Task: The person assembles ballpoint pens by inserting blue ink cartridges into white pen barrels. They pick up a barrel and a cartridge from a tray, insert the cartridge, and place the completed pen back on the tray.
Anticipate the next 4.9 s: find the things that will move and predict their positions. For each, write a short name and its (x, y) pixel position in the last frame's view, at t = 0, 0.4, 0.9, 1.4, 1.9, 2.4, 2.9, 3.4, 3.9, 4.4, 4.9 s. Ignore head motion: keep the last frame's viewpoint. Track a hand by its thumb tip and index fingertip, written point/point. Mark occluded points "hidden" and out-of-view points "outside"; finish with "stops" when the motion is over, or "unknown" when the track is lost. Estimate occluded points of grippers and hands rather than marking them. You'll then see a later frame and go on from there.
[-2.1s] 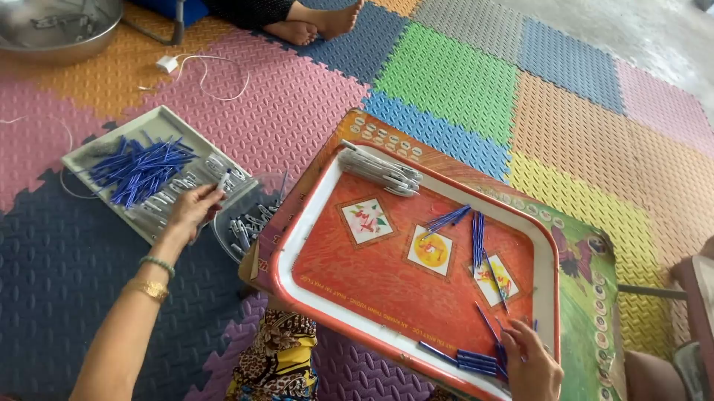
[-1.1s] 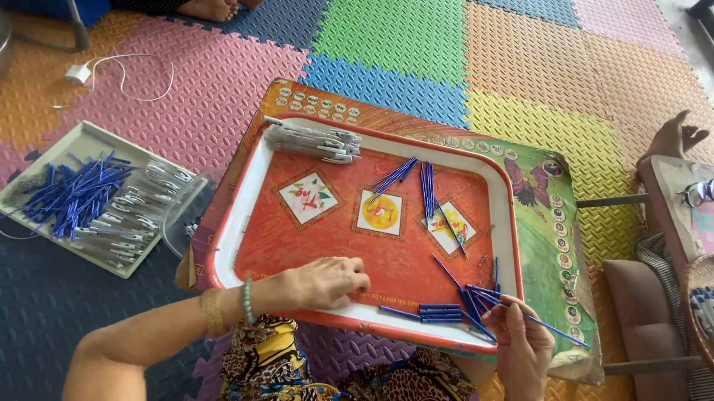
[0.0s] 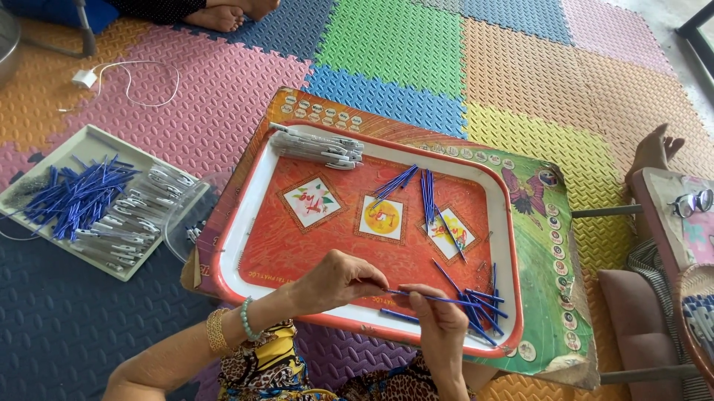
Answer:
white pen barrel: hidden hidden hidden (340, 185) (381, 244) (376, 227) (366, 223) (373, 230) (371, 232) (373, 236) (377, 242)
thin blue ink cartridge: (435, 299) (450, 302) (459, 301) (461, 282) (447, 255) hidden hidden hidden hidden hidden hidden
short blue pen plunger: hidden hidden (415, 210) (415, 210) (415, 210) (415, 210) (413, 206) (401, 241) (403, 250) (385, 245) (414, 242)
left hand: (384, 296)/(389, 284) (412, 199)/(409, 195) (388, 170)/(390, 160) (331, 188)/(342, 185) (383, 246)/(390, 239) (382, 235)/(385, 226) (371, 222)/(378, 207) (384, 248)/(389, 223) (386, 247)/(386, 236) (389, 252)/(390, 243) (382, 251)/(401, 231)
right hand: (412, 298)/(406, 288) (431, 297)/(423, 290) (441, 296)/(433, 287) (443, 279)/(436, 269) (422, 255)/(417, 246) (474, 240)/(477, 227) (413, 215)/(418, 206) (410, 249)/(402, 238) (403, 249)/(408, 248) (394, 258)/(394, 243) (443, 247)/(442, 239)

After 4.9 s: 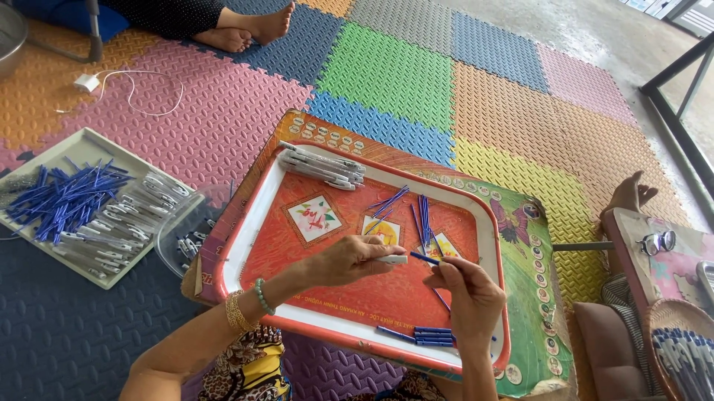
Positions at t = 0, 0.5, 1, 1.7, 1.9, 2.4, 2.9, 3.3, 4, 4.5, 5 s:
white pen barrel: (383, 260) (380, 266) (379, 266) (380, 262) (344, 229) (184, 239) hidden hidden hidden hidden hidden
thin blue ink cartridge: (442, 301) (442, 301) (442, 301) (442, 301) (442, 301) (439, 295) (469, 296) (541, 312) (513, 292) (482, 290) (474, 284)
short blue pen plunger: (426, 258) (414, 268) (412, 265) hidden hidden hidden hidden hidden hidden hidden hidden
left hand: (387, 268)/(405, 250) (385, 278)/(402, 260) (383, 280)/(391, 267) (386, 278)/(396, 262) (341, 239)/(357, 228) (193, 241)/(192, 246) (234, 165)/(228, 144) (485, 262)/(469, 254) (459, 276)/(469, 266) (407, 234)/(421, 225) (332, 218)/(334, 201)
right hand: (445, 266)/(443, 259) (427, 267)/(421, 264) (424, 265)/(426, 255) (406, 270)/(403, 252) (446, 268)/(458, 245) (443, 299)/(443, 291) (473, 287)/(473, 275) (527, 299)/(530, 292) (494, 283)/(492, 281) (461, 286)/(457, 280) (450, 280)/(448, 274)

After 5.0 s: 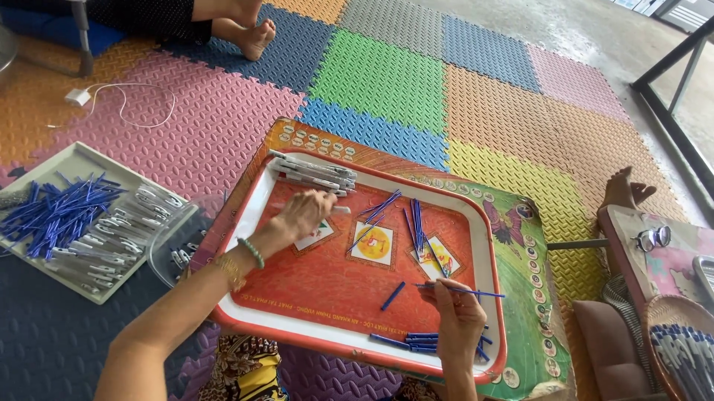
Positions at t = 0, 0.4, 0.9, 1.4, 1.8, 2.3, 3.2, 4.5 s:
white pen barrel: (329, 208) (376, 266) (380, 270) (379, 270) (386, 273) (385, 279) (376, 277) (385, 281)
thin blue ink cartridge: (462, 291) (445, 276) (396, 262) hidden hidden hidden hidden hidden
short blue pen plunger: (393, 295) (393, 295) (393, 295) (426, 277) (439, 277) (433, 276) (414, 274) (423, 276)
left hand: (321, 226)/(322, 210) (375, 268)/(384, 259) (382, 277)/(388, 264) (377, 283)/(389, 258) (384, 285)/(396, 259) (382, 288)/(398, 269) (374, 288)/(388, 268) (383, 297)/(392, 285)
right hand: (439, 288)/(436, 281) (421, 271)/(419, 265) (400, 289)/(403, 256) (417, 284)/(417, 272) (449, 275)/(440, 271) (439, 274)/(438, 277) (412, 282)/(407, 270) (418, 276)/(413, 271)

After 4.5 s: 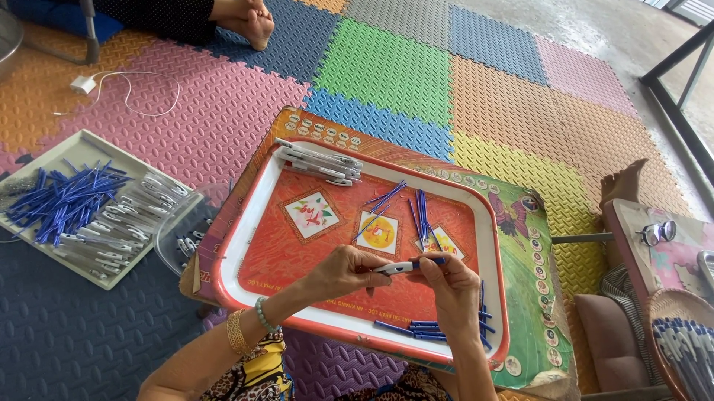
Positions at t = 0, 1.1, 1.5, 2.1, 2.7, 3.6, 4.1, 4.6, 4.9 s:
white pen barrel: (390, 268) (384, 266) (387, 266) (387, 264) (273, 187) hidden hidden hidden hidden
thin blue ink cartridge: (436, 239) (436, 239) (436, 239) (436, 239) (436, 239) (442, 250) (483, 253) (491, 270) (477, 271)
short blue pen plunger: (430, 262) (421, 257) (421, 261) (412, 258) hidden hidden hidden hidden hidden
left hand: (388, 283)/(398, 272) (379, 279)/(389, 267) (384, 281)/(393, 268) (384, 280)/(394, 263) (271, 210)/(280, 214) (230, 180)/(224, 165) (431, 233)/(434, 233) (418, 257)/(419, 251) (421, 264)/(422, 258)
right hand: (424, 264)/(418, 259) (421, 260)/(414, 252) (414, 263)/(406, 260) (411, 269)/(414, 251) (459, 269)/(458, 251) (459, 271)/(459, 265) (473, 280)/(474, 270) (459, 268)/(459, 267) (448, 268)/(447, 264)

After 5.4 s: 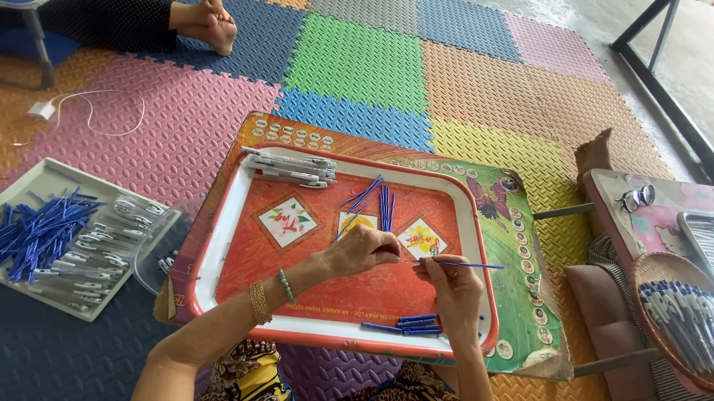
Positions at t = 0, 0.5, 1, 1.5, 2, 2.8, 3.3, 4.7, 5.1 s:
white pen barrel: hidden hidden (312, 190) (312, 220) (360, 256) (355, 244) (366, 263) (363, 266) (359, 260)
white pen barrel: hidden hidden hidden (318, 228) (296, 232) stops
thin blue ink cartridge: (459, 264) (447, 267) (457, 273) (436, 267) (415, 256) hidden hidden hidden hidden
short blue pen plunger: hidden hidden hidden hidden hidden (439, 302) (403, 264) (394, 260) hidden
left hand: (398, 261)/(399, 254) (365, 225)/(362, 209) (331, 204)/(334, 200) (321, 232)/(318, 221) (377, 270)/(375, 255) (369, 257)/(369, 238) (385, 280)/(387, 265) (372, 275)/(378, 260) (364, 266)/(371, 253)
right hand: (429, 264)/(428, 259) (420, 272)/(420, 264) (433, 272)/(431, 264) (412, 272)/(410, 263) (382, 260)/(384, 253) (442, 303)/(442, 295) (408, 266)/(408, 258) (397, 263)/(399, 250) (387, 271)/(387, 251)

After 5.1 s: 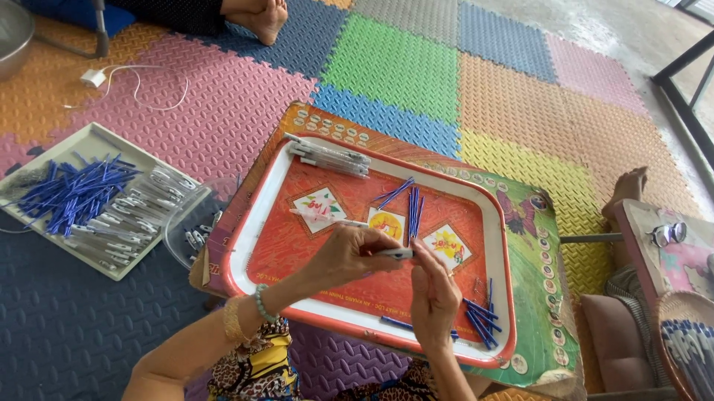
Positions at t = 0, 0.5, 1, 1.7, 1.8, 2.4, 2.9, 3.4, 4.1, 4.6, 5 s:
white pen barrel: (392, 254) (136, 226) hidden hidden hidden hidden hidden hidden hidden hidden hidden
white pen barrel: (331, 219) (331, 219) (331, 219) (331, 219) (331, 219) (331, 219) (331, 219) (331, 219) (357, 238) (379, 252) (389, 257)
thin blue ink cartridge: (387, 265) (387, 265) (387, 265) (394, 263) (396, 262) (406, 229) (412, 244) (411, 250) (448, 249) (439, 249) (433, 250)
short blue pen plunger: hidden hidden (478, 305) (398, 296) stops
left hand: (397, 260)/(404, 249) (143, 211)/(131, 196) (166, 208)/(144, 201) (375, 283)/(377, 268) (378, 273)/(373, 266) (403, 241)/(408, 234) (412, 241)/(416, 236) (412, 256)/(415, 249) (349, 235)/(344, 233) (372, 253)/(379, 246) (381, 261)/(396, 246)
right hand: (417, 268)/(419, 249) (463, 282)/(461, 272) (493, 318)/(483, 302) (410, 297)/(411, 291) (435, 285)/(437, 284) (433, 294)/(433, 279) (415, 285)/(416, 270) (405, 287)/(406, 268) (418, 253)/(421, 246) (406, 254)/(411, 245) (409, 253)/(411, 236)

